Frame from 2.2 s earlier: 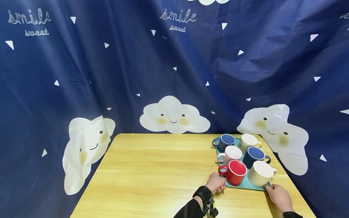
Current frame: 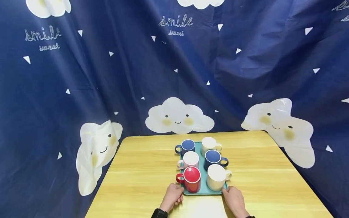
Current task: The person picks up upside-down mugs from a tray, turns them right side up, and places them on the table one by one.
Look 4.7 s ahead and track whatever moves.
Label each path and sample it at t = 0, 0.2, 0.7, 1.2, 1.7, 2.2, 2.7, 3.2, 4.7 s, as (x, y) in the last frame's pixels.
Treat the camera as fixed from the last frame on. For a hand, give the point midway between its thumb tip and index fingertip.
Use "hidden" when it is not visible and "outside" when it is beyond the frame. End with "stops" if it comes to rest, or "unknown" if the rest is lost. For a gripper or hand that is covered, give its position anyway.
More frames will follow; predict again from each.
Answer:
teal tray: (202, 169) (201, 169) (196, 170) (195, 173) (194, 174) (195, 178) stops
cream mug: (209, 146) (207, 146) (203, 147) (202, 149) (202, 150) (202, 150) (202, 150) (202, 150) (205, 142)
blue mug: (188, 148) (186, 148) (182, 149) (181, 151) stops
blue mug: (213, 159) (211, 160) (207, 161) (206, 163) stops
pale pink mug: (191, 160) (189, 160) (185, 161) (183, 165) stops
red mug: (191, 179) (191, 180) (186, 180) (184, 184) (183, 186) (184, 191) stops
large cream mug: (216, 177) (214, 178) (209, 180) (208, 183) stops
left hand: (183, 196) (181, 195) (175, 197) (174, 202) (173, 203) (173, 204) (160, 185) (165, 175) (167, 175)
right hand: (227, 194) (224, 194) (219, 197) (218, 201) (219, 202) (219, 202) (228, 194) (221, 159) (216, 146)

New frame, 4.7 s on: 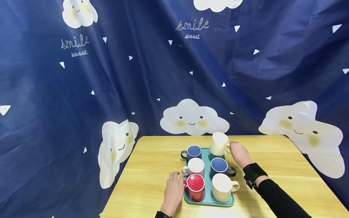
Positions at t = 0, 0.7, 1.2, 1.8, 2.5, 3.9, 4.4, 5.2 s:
cream mug: (219, 144) (223, 139) (220, 143) (212, 145) (212, 147) (170, 136) (172, 141) (170, 141)
left hand: (181, 175) (180, 172) (184, 169) (209, 157) (215, 159) (173, 147) (173, 150) (170, 148)
right hand: (231, 148) (226, 150) (223, 155) (218, 158) (216, 163) (243, 171) (246, 177) (244, 179)

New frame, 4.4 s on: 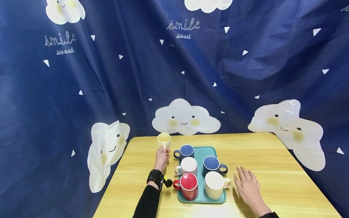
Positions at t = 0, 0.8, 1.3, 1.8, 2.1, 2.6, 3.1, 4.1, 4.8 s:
blue mug: (187, 152) (187, 152) (187, 152) (187, 152) (187, 152) (187, 152) (186, 152) (185, 146) (175, 136)
left hand: (166, 150) (162, 148) (162, 147) (170, 146) (177, 152) (179, 154) (180, 156) (176, 148) (173, 146)

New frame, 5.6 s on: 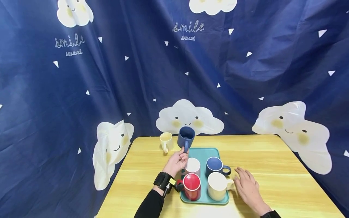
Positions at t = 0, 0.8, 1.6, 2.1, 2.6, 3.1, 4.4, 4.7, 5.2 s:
blue mug: (186, 137) (195, 140) (194, 141) (191, 140) (188, 138) (182, 134) (178, 137) (178, 137) (181, 138)
left hand: (185, 148) (194, 153) (193, 154) (191, 156) (181, 160) (173, 164) (161, 167) (162, 166) (176, 163)
right hand: (236, 174) (209, 163) (194, 155) (192, 152) (188, 149) (181, 142) (173, 145) (174, 145) (196, 139)

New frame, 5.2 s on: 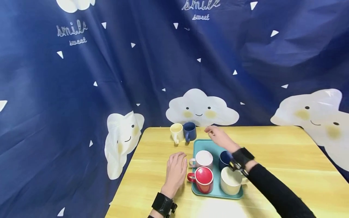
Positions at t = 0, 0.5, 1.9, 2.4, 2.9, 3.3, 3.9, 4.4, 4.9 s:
blue mug: (225, 160) (225, 160) (229, 143) (230, 135) (226, 137) (219, 138) (219, 138) (221, 135) (204, 124)
left hand: (186, 159) (197, 155) (200, 154) (199, 153) (216, 153) (226, 148) (226, 147) (221, 144) (205, 132)
right hand: (207, 133) (246, 162) (241, 144) (236, 149) (232, 150) (228, 150) (227, 149) (228, 154) (253, 160)

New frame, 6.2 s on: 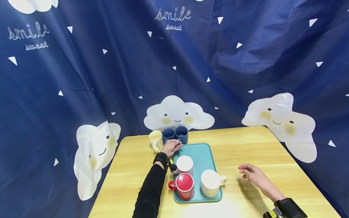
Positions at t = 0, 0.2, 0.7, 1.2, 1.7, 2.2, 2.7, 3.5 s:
pale pink mug: (185, 165) (185, 165) (185, 165) (185, 165) (185, 165) (186, 165) (183, 161) (175, 152)
left hand: (180, 142) (180, 142) (180, 141) (175, 154) (177, 171) (175, 169) (170, 164) (175, 163)
right hand: (242, 170) (242, 171) (241, 173) (240, 175) (237, 175) (240, 176) (239, 175) (225, 172)

